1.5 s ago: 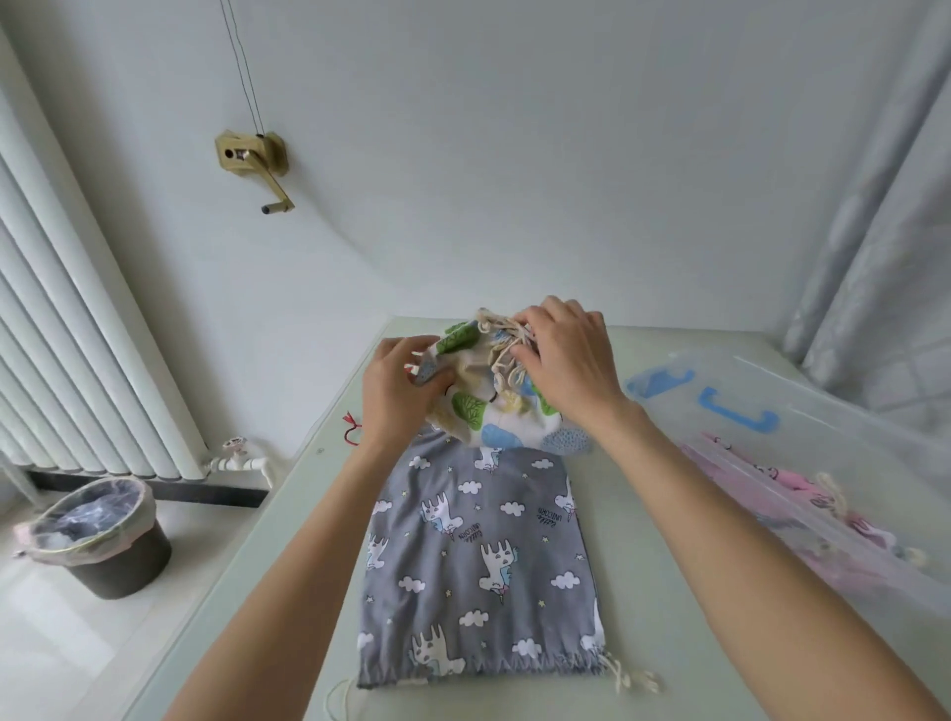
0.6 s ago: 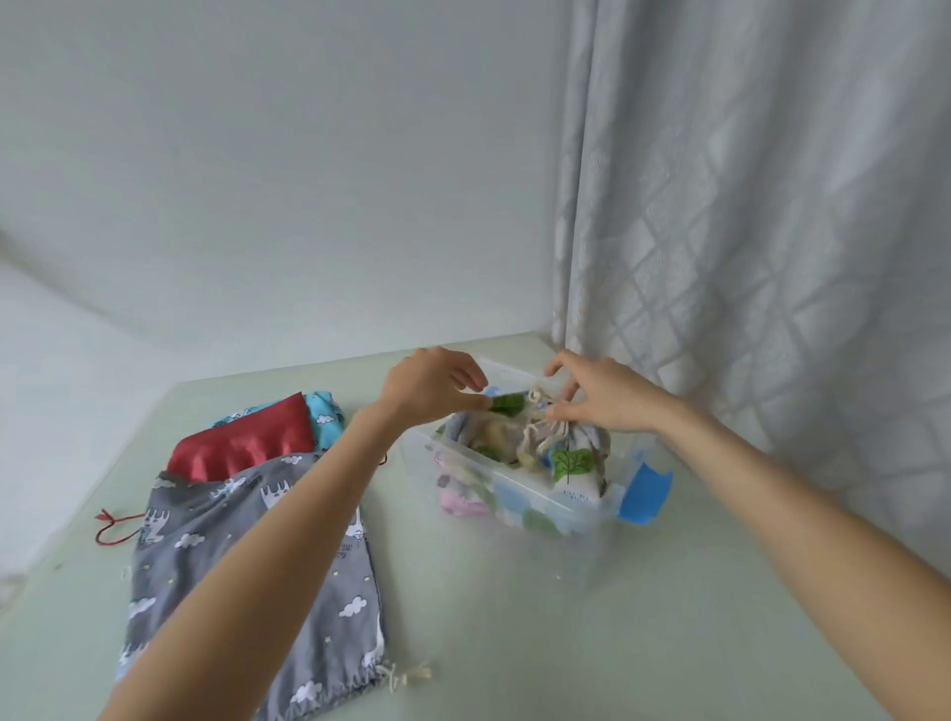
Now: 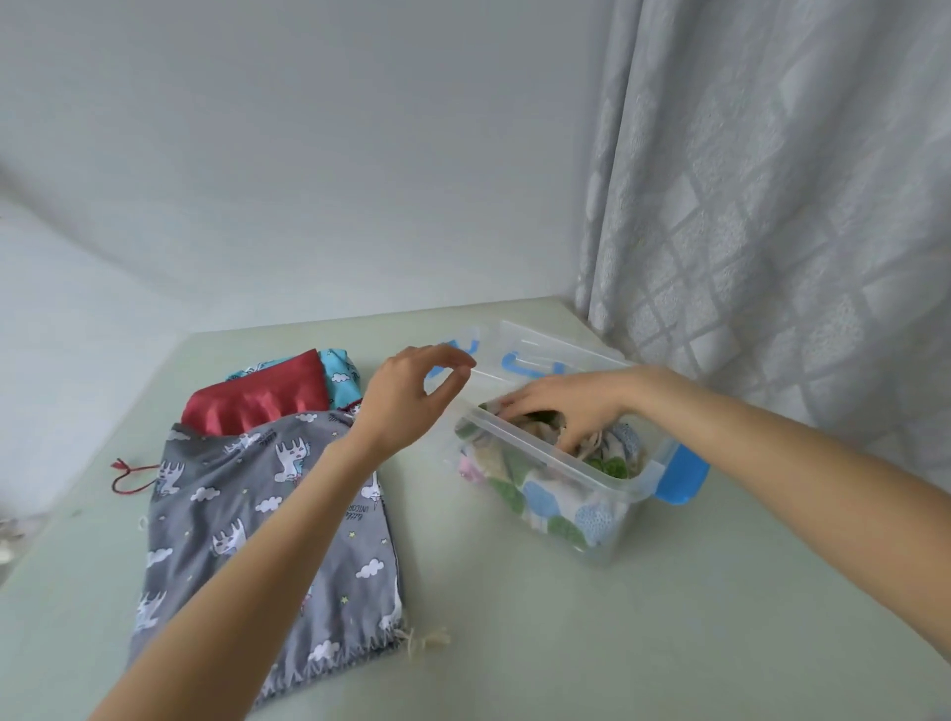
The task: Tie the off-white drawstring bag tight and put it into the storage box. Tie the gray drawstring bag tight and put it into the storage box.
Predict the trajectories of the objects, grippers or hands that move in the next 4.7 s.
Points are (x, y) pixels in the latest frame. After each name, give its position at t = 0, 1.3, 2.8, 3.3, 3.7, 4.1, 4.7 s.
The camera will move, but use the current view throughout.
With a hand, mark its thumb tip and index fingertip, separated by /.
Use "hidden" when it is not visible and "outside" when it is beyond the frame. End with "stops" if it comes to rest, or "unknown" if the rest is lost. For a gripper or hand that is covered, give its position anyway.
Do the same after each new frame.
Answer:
gray unicorn-print drawstring bag: (253, 535) (249, 568) (227, 574) (235, 575) (235, 565) (247, 539) (250, 529)
left hand: (465, 366)/(472, 366) (168, 672)/(151, 678) (155, 594)/(140, 641) (152, 638)/(123, 689) (210, 538)/(251, 516) (275, 514)/(289, 488) (306, 527)/(307, 508)
right hand: (539, 461)/(490, 416) (415, 557)/(414, 558) (394, 518)/(426, 551) (409, 549)/(452, 580) (328, 522)/(305, 519) (324, 534)/(332, 531) (321, 515)/(313, 526)

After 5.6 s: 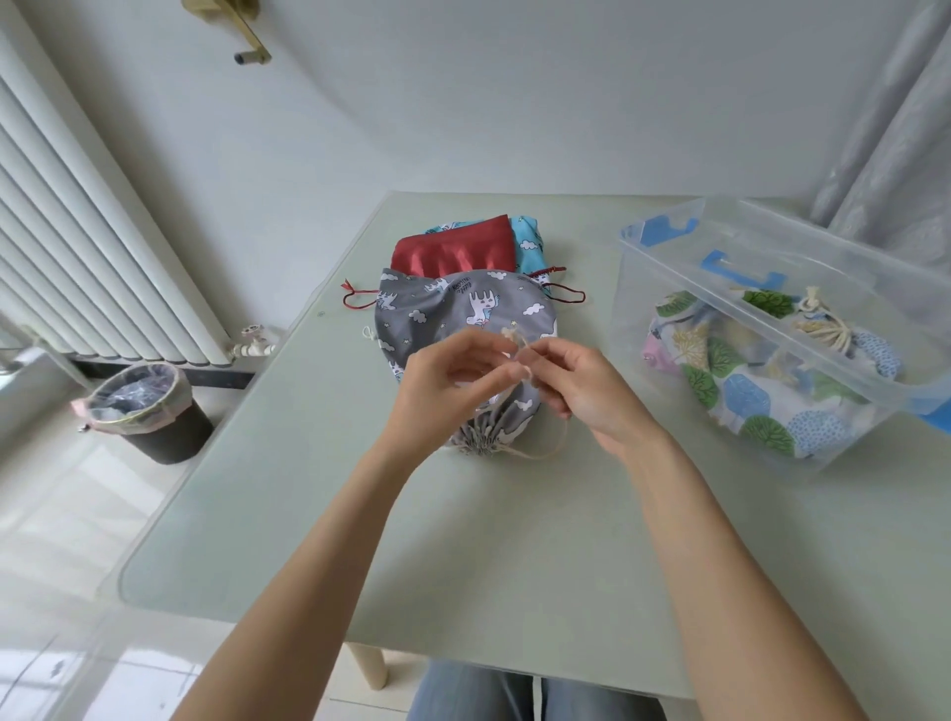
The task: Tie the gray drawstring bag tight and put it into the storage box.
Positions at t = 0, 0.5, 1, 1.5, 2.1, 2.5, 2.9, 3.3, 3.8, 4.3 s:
gray unicorn-print drawstring bag: (468, 334) (468, 346) (471, 341) (459, 352) (465, 363) (465, 362) (462, 364) (441, 356) (433, 352) (450, 337)
left hand: (523, 362)/(517, 354) (492, 388)/(517, 401) (509, 382)/(520, 394) (330, 330)/(330, 352) (413, 422)/(387, 446) (452, 464)/(444, 454) (442, 457)/(432, 462) (447, 448)/(448, 465) (425, 456)/(444, 425) (446, 423)/(475, 372)
right hand: (519, 353)/(513, 367) (521, 372)/(526, 371) (526, 363)/(525, 359) (572, 322)/(573, 332) (588, 409)/(594, 411) (532, 477)/(537, 457) (555, 454)/(579, 472) (526, 362)/(518, 355) (469, 388)/(476, 368) (462, 400)/(451, 404)

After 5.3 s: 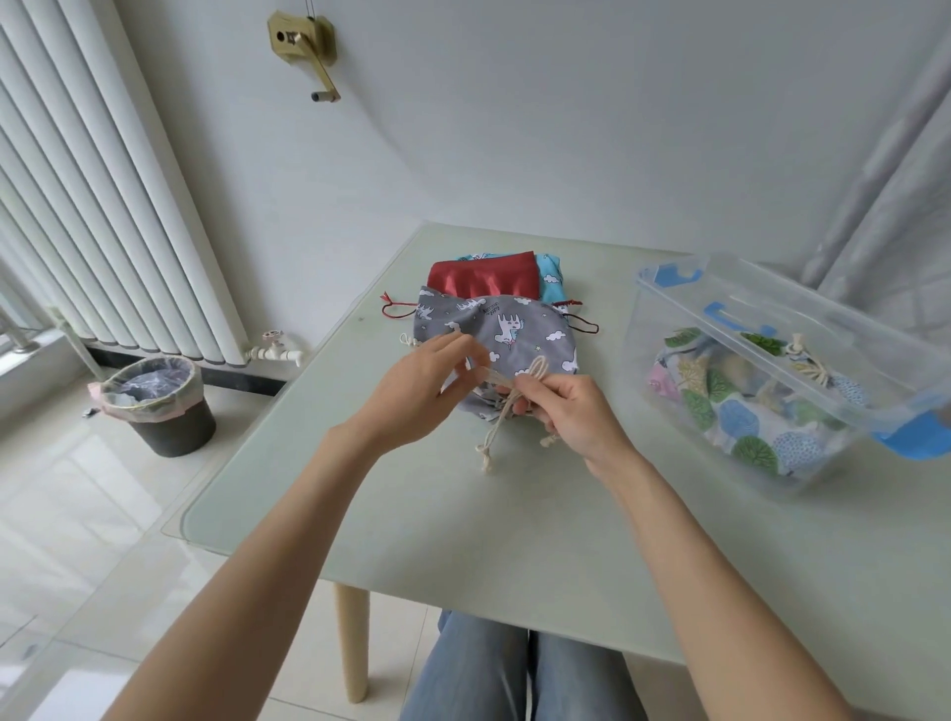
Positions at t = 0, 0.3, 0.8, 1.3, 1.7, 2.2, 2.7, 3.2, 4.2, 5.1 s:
left hand: (483, 363)/(484, 365) (518, 410)/(500, 361) (523, 398)/(521, 397) (511, 380)/(504, 388) (503, 378)/(510, 384) (497, 367)/(510, 366) (482, 362)/(477, 375) (496, 375)/(497, 378) (488, 372)/(507, 368) (465, 328)/(440, 282)
right hand: (513, 372)/(513, 411) (518, 373)/(517, 403) (518, 407)/(519, 401) (527, 368)/(524, 361) (521, 372)/(518, 368) (521, 380)/(519, 371) (527, 396)/(530, 368) (540, 388)/(551, 371) (558, 435)/(556, 388) (499, 325)/(509, 285)

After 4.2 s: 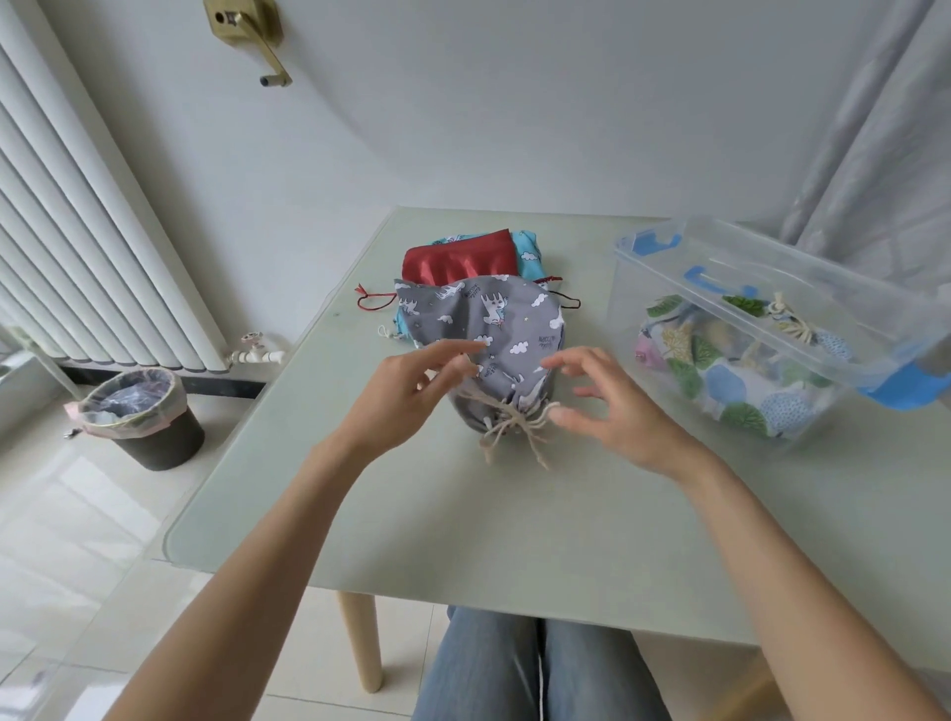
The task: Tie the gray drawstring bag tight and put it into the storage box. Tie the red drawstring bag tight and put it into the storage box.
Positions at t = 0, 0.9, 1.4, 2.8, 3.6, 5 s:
gray unicorn-print drawstring bag: (484, 342) (487, 329) (529, 238) (734, 303) stops
red satin drawstring bag: (462, 259) (462, 259) (462, 259) (462, 259) (462, 268) (470, 323)
left hand: (467, 357)/(486, 352) (443, 313)/(413, 268) (465, 215)/(452, 166) (604, 243)/(610, 230) (403, 289)/(401, 287) (392, 337)/(395, 354)
right hand: (544, 415)/(538, 368) (478, 307)/(486, 265) (534, 210)/(566, 160) (697, 211)/(676, 203) (514, 287)/(526, 283) (575, 311)/(563, 309)

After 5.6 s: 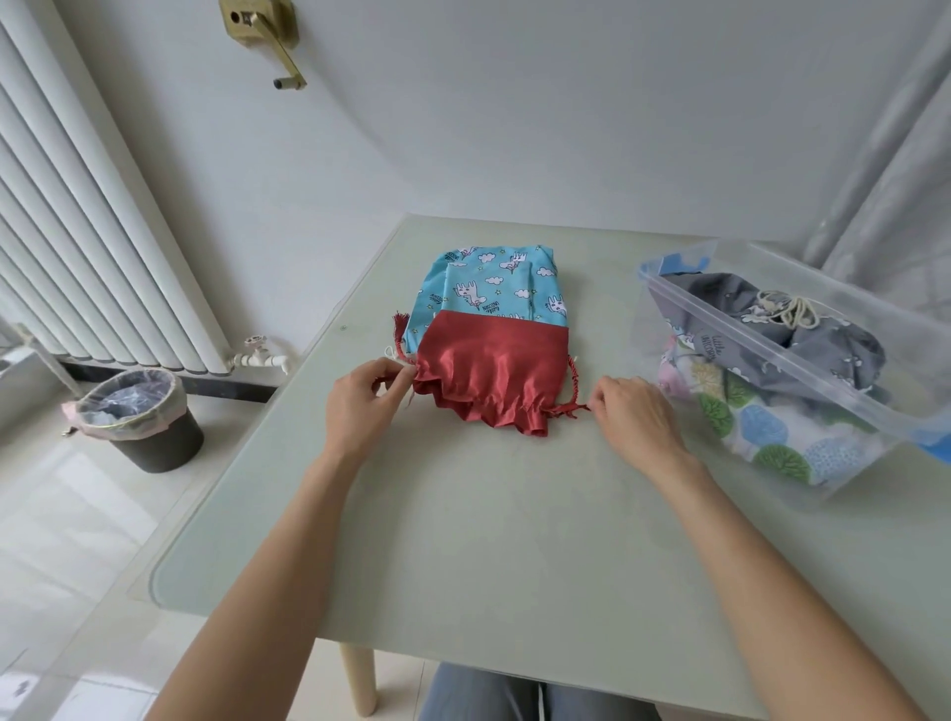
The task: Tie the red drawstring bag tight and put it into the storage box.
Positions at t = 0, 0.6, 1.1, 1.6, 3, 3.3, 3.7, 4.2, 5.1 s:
red satin drawstring bag: (492, 369) (515, 376) (526, 369) (528, 387) (502, 394) (501, 395) (506, 393) (511, 390) (516, 397)
left hand: (410, 365)/(411, 382) (425, 391)/(423, 398) (419, 392)/(420, 401) (425, 349)/(435, 368) (421, 340)/(424, 342) (432, 323)/(448, 317) (442, 351)/(464, 344) (457, 357)/(448, 345) (545, 300)/(552, 297)
right hand: (599, 393)/(600, 397) (634, 405)/(633, 417) (651, 353)/(642, 378) (624, 362)/(621, 388) (535, 363)/(533, 319) (510, 356)/(498, 357) (532, 397)/(541, 378) (548, 382)/(550, 387) (511, 331)/(515, 342)

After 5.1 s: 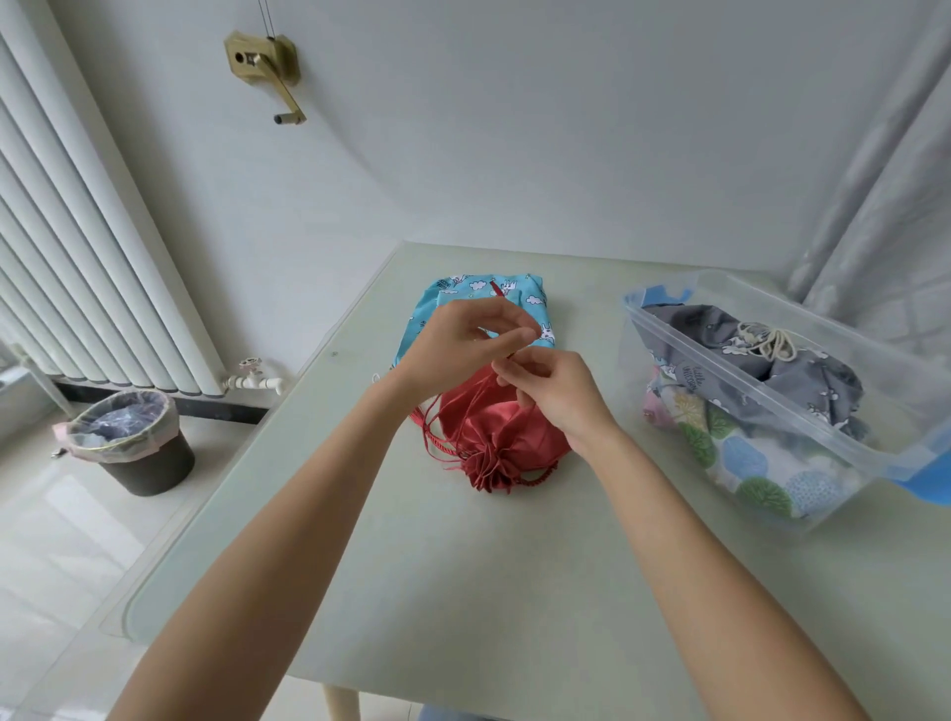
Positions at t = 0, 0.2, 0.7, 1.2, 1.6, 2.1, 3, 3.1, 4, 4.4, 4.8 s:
red satin drawstring bag: (498, 428) (498, 423) (499, 420) (509, 421) (505, 423) (502, 418) (509, 407) (510, 408) (513, 407) (512, 413) (507, 417)
left hand: (527, 332)/(534, 329) (504, 305)/(507, 301) (483, 318)/(474, 288) (487, 388)/(489, 402) (503, 395)/(524, 379) (454, 358)/(468, 338) (468, 432)/(471, 422) (468, 438)/(473, 430) (468, 435)/(458, 441) (450, 443)/(441, 463) (445, 446)/(443, 459)
right hand: (494, 362)/(498, 373) (488, 378)/(497, 356) (498, 352)/(499, 350) (530, 379)/(518, 371) (521, 381)/(507, 370) (535, 375)/(525, 357) (524, 444)/(533, 433) (527, 437)/(533, 434) (535, 446)/(542, 445) (552, 442)/(554, 465) (567, 451)/(576, 476)

